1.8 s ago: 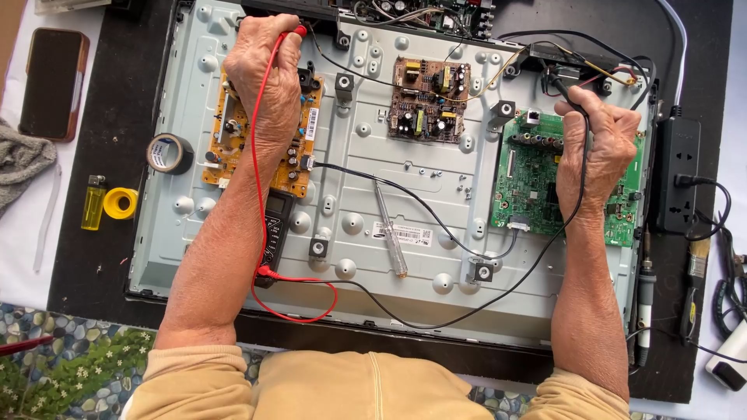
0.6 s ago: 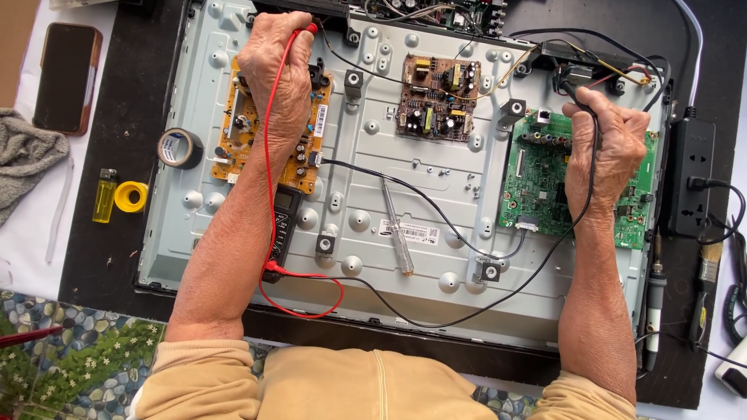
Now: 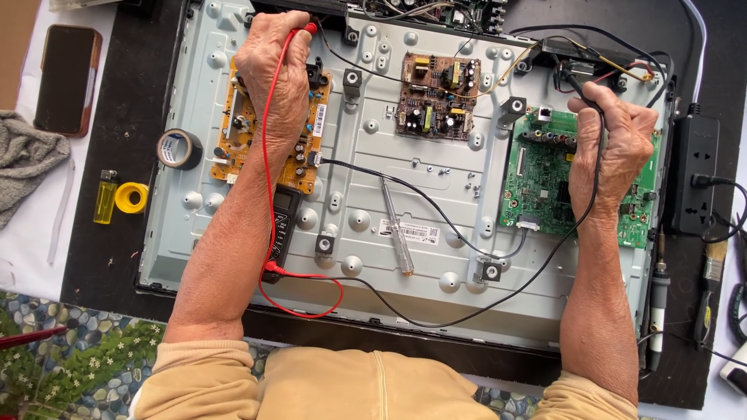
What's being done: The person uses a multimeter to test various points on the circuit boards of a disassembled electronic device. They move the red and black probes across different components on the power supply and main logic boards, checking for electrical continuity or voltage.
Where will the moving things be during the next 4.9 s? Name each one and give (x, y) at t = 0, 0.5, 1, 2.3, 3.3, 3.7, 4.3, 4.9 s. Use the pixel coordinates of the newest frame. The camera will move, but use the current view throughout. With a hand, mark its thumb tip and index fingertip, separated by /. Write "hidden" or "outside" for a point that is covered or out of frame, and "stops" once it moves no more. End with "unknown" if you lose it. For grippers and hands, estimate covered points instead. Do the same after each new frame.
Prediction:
red multimeter probe: (306, 27) (305, 26) (305, 25) (306, 28) (305, 21) (384, 100) (381, 157) (391, 132)
black multimeter probe: (578, 89) (581, 87) (582, 89) (576, 89) (597, 86) (606, 89) (459, 139) (436, 133)
left hand: (306, 27)/(311, 17) (305, 26)/(310, 16) (304, 25)/(308, 16) (306, 26)/(311, 17) (299, 17)/(305, 8) (394, 107)/(403, 95) (376, 185)/(389, 180) (381, 158)/(399, 152)
right hand: (586, 108)/(584, 86) (589, 107)/(588, 85) (590, 108)/(589, 85) (588, 105)/(583, 86) (617, 104)/(609, 82) (632, 125)/(630, 93) (474, 154)/(469, 143) (447, 150)/(439, 132)

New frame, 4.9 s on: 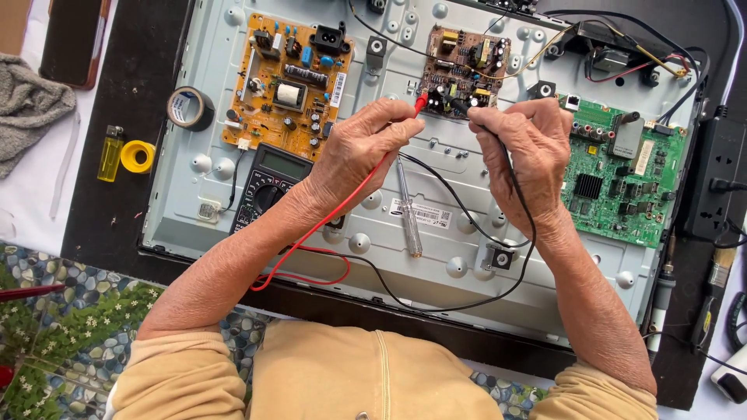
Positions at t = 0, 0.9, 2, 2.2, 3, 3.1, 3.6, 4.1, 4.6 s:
red multimeter probe: (418, 107) (398, 99) (383, 95) (379, 96) (379, 96) (380, 95) (381, 104) stops
black multimeter probe: (466, 111) (418, 138) (391, 149) (388, 154) (388, 161) (389, 160) (388, 154) (387, 148) (396, 159)
left hand: (403, 134)/(422, 129) (391, 128)/(402, 126) (382, 132)/(392, 127) (383, 133)/(391, 130) (385, 133)/(394, 132) (385, 133)/(395, 131) (393, 166)/(406, 154) (364, 379)/(437, 364) (357, 322)/(417, 322)
right hand: (475, 130)/(468, 111) (419, 169)/(409, 160) (392, 179)/(389, 177) (391, 179)/(388, 179) (392, 178)/(384, 177) (392, 178)/(383, 177) (406, 184)/(395, 181) (390, 180)/(380, 180) (417, 184)/(407, 176)

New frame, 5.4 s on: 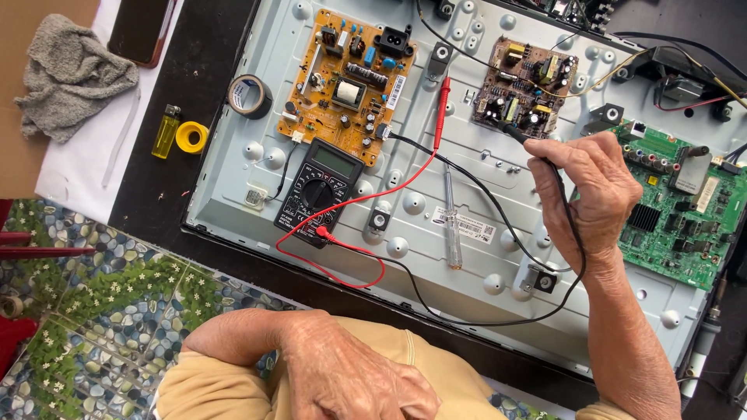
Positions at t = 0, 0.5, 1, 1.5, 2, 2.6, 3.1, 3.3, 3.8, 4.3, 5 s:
red multimeter probe: (441, 111) (441, 111) (441, 111) (441, 111) (441, 111) (441, 111) (441, 111) (441, 111) (428, 107) (437, 102) (337, 90)
black multimeter probe: (522, 139) (515, 133) (507, 140) (515, 138) (588, 131) (603, 123) (585, 134) (579, 137) (572, 138) (572, 140) (589, 117)
left hand: (365, 231)/(392, 239) (363, 240)/(389, 249) (406, 324)/(445, 335) (403, 418)/outside (429, 366)/(440, 356) (383, 186)/(381, 170) (378, 181)/(378, 174) (355, 174)/(365, 165) (405, 115)/(425, 117) (394, 114)/(404, 111) (320, 90)/(312, 80)
right hand: (534, 148)/(531, 146) (529, 144)/(523, 140) (514, 152)/(507, 150) (525, 155)/(526, 147) (601, 135)/(598, 132) (627, 129)/(620, 127) (611, 137)/(603, 128) (607, 134)/(598, 136) (599, 136)/(592, 137) (591, 143)/(585, 141) (605, 135)/(611, 137)

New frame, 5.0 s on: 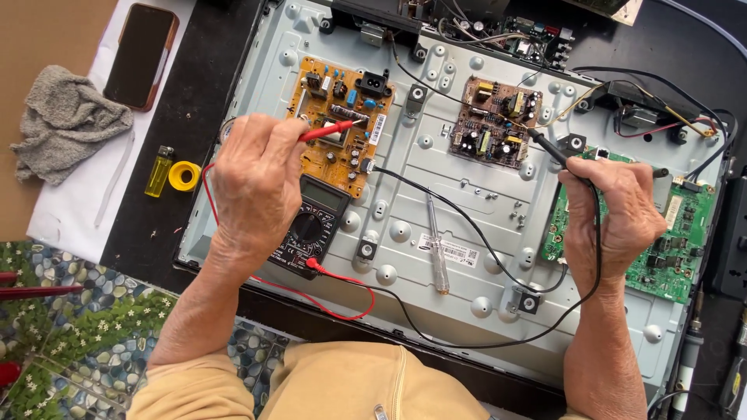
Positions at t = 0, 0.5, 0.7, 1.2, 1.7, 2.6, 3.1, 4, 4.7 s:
red multimeter probe: (323, 132) (317, 171) (315, 172) (320, 163) (327, 164) (347, 183) (350, 187) (363, 206) (364, 187)
black multimeter probe: (552, 150) (411, 184) (395, 175) (388, 162) (384, 166) (386, 174) (386, 178) (389, 181) (631, 281)
left hand: (306, 135)/(299, 127) (303, 173)/(301, 175) (301, 174)/(301, 176) (304, 168)/(306, 170) (309, 174)/(311, 177) (326, 189)/(329, 193) (332, 194)/(335, 193) (341, 233)/(348, 211) (340, 199)/(347, 189)
right hand: (567, 166)/(573, 167) (422, 199)/(418, 194) (408, 186)/(405, 179) (405, 173)/(398, 166) (401, 178)/(396, 172) (403, 181)/(399, 178) (400, 187)/(392, 182) (409, 197)/(401, 192) (676, 323)/(667, 305)

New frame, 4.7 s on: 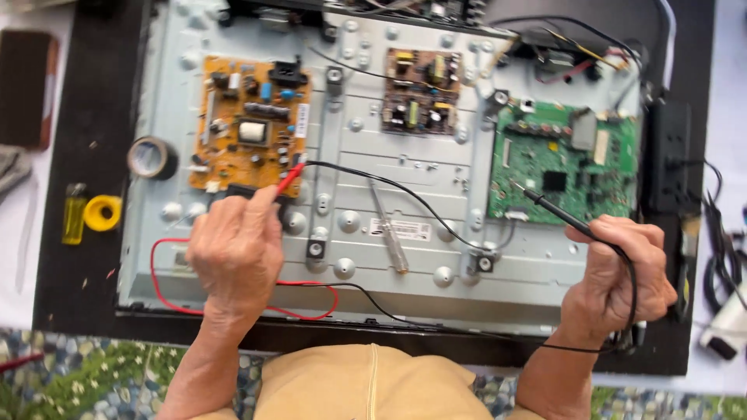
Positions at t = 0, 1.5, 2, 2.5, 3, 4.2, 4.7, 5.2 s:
black multimeter probe: (557, 212) (527, 242) (537, 240) (537, 235) (622, 249) (677, 195) (664, 136) (651, 109)
right hand: (600, 242)/(592, 226) (537, 272)/(543, 257) (550, 259)/(556, 252) (553, 253)/(552, 249) (654, 274)/(641, 261) (714, 212)/(701, 200) (694, 141)/(683, 134) (683, 106)/(670, 107)

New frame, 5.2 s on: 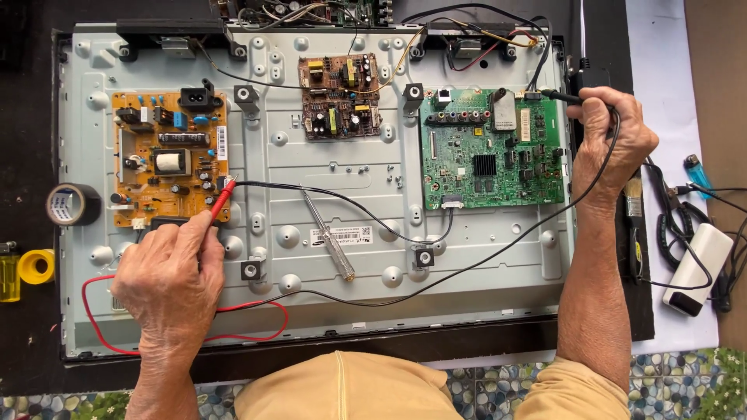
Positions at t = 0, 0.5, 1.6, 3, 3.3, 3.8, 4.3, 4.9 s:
red multimeter probe: (221, 202) (222, 201) (220, 202) (207, 198) (215, 199) (212, 202) (205, 209) (212, 207)
black multimeter probe: (566, 98) (570, 88) (486, 70) (471, 64) (490, 62) (514, 67) (523, 79) (504, 82)
left hand: (202, 225)/(208, 216) (203, 225)/(206, 215) (203, 225)/(204, 215) (196, 218)/(194, 211) (203, 220)/(203, 212) (197, 226)/(198, 217) (186, 232)/(195, 230) (192, 228)/(203, 234)
right hand: (592, 91)/(583, 94) (600, 74)/(589, 83) (498, 69)/(496, 62) (492, 62)/(486, 59) (514, 73)/(504, 61) (518, 79)/(530, 68) (534, 91)/(547, 81) (505, 81)/(517, 75)

